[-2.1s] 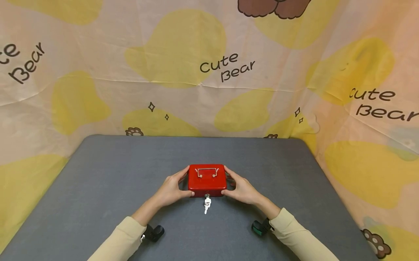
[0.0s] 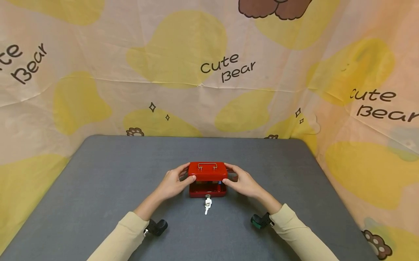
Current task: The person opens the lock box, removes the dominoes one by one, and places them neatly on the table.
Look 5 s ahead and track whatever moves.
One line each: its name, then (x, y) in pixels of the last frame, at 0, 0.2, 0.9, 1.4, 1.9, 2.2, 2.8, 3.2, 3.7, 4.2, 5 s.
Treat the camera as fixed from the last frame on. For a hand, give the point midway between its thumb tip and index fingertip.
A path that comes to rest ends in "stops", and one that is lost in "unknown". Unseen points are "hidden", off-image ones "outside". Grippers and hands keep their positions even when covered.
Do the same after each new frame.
left hand: (191, 170) (191, 170) (190, 164) (190, 159) (189, 154) (189, 153) (189, 152) (188, 153) (189, 159) (188, 168) (192, 180)
right hand: (221, 172) (221, 172) (221, 165) (221, 159) (221, 155) stops

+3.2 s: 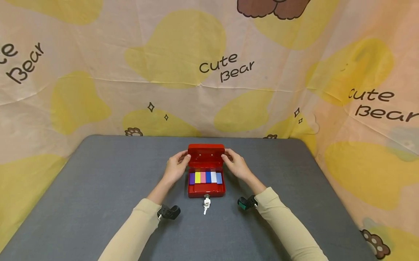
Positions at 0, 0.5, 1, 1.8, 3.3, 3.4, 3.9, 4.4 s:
left hand: (187, 153) (188, 159) (187, 168) (190, 180) stops
right hand: (219, 154) (219, 154) (219, 155) (219, 155) (223, 162) (222, 163) (211, 166) (199, 173)

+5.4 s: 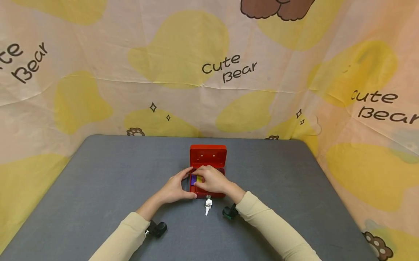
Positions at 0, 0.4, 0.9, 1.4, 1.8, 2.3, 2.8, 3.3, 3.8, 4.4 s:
purple domino: (194, 179) (194, 179) (194, 179) (194, 179) (194, 181) (194, 181) (195, 181) (196, 181) (201, 178) (212, 177)
right hand: (191, 179) (191, 180) (190, 181) (190, 181) (190, 183) (190, 183) (190, 182) (192, 181) (197, 179) (208, 179)

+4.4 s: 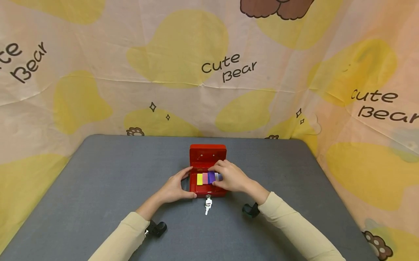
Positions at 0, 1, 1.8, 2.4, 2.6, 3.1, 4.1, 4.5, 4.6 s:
purple domino: (211, 177) (233, 174) (234, 178) stops
right hand: (208, 178) (229, 175) (231, 178) (231, 178) (231, 177) (225, 173) (203, 177) (197, 179) (196, 179)

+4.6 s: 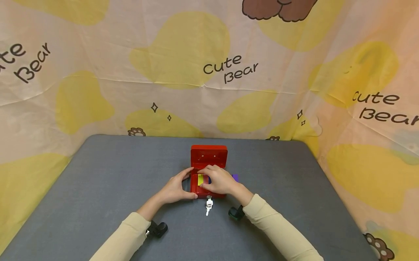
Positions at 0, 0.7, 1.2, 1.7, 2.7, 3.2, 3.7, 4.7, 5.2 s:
yellow domino: (200, 180) (200, 180) (200, 180) (200, 181) (200, 182) (201, 182) (205, 180) (222, 173) (232, 175)
right hand: (197, 180) (196, 180) (196, 181) (196, 181) (195, 182) (196, 182) (200, 181) (218, 175) (228, 176)

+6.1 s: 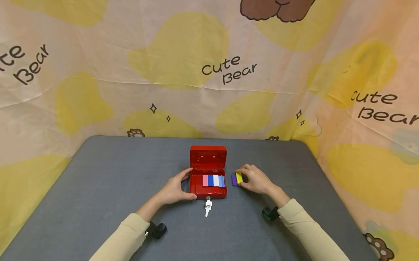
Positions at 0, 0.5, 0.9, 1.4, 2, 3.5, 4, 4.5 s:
right hand: (235, 179) (237, 179) (236, 181) (236, 180) (231, 176) (205, 177) (200, 180) (201, 180)

